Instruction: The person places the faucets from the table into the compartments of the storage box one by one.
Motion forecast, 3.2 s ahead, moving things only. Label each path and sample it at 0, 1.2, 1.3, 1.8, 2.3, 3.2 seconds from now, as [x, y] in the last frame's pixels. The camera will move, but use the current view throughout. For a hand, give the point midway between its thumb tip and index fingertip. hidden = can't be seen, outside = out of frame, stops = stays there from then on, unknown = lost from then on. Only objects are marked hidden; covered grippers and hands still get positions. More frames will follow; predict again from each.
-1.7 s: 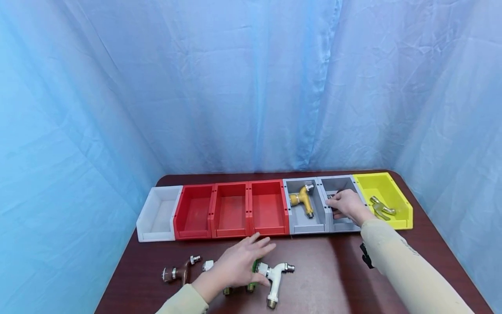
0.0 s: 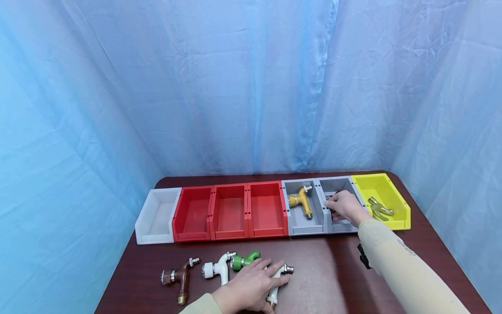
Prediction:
white faucet: [276, 278] [276, 263] [275, 258] [273, 242] [271, 226] [270, 209]
left hand: [285, 295] [283, 277] [283, 273] [281, 256] [278, 238] [277, 219]

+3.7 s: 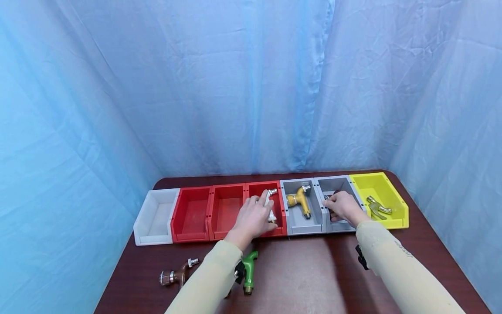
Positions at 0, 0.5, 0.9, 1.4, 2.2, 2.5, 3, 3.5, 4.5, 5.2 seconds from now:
green faucet: [248, 265] [248, 265] [248, 265] [248, 265] [248, 265] [248, 265] [250, 268] [250, 268] [251, 266] [250, 252]
left hand: [275, 213] [278, 211] [276, 216] [274, 232] [266, 270] [265, 273] [260, 281] [257, 281] [260, 279] [259, 263]

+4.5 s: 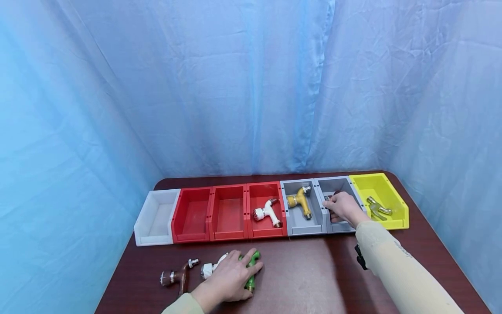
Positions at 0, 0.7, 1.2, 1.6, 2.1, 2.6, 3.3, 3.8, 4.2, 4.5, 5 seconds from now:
green faucet: [251, 266] [250, 253] [246, 235] [239, 222] [236, 212] [234, 205] [234, 203] [236, 203] [236, 203] [232, 211] [232, 211]
left hand: [261, 279] [259, 263] [255, 245] [248, 232] [244, 221] [242, 214] [240, 210] [243, 207] [244, 208] [240, 212] [235, 219]

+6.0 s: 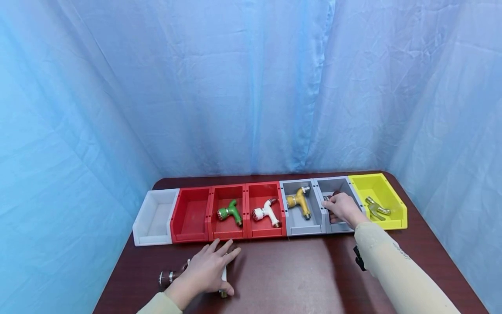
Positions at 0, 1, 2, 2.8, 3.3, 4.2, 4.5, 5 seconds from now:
white faucet: [223, 274] [223, 273] [218, 254] [201, 226] [197, 217] [196, 206] stops
left hand: [241, 270] [238, 282] [228, 264] [212, 234] [208, 225] [205, 213] stops

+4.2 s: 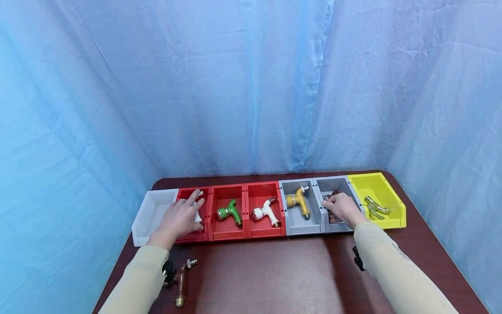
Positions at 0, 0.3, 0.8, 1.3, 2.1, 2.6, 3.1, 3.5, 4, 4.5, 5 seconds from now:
brown faucet: [180, 277] [180, 277] [180, 277] [180, 277] [180, 277] [180, 277] [182, 281] [181, 281] [181, 280] [177, 264] [169, 247]
left hand: [205, 213] [205, 212] [206, 210] [204, 214] [199, 238] [200, 268] [198, 289] [196, 289] [195, 286] [191, 270] [183, 253]

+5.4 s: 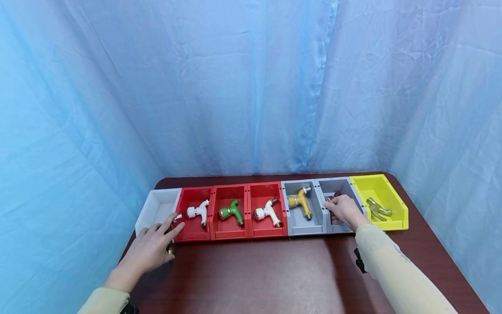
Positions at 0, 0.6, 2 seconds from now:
brown faucet: [169, 235] [163, 226] [159, 209]
left hand: [181, 241] [176, 231] [171, 215]

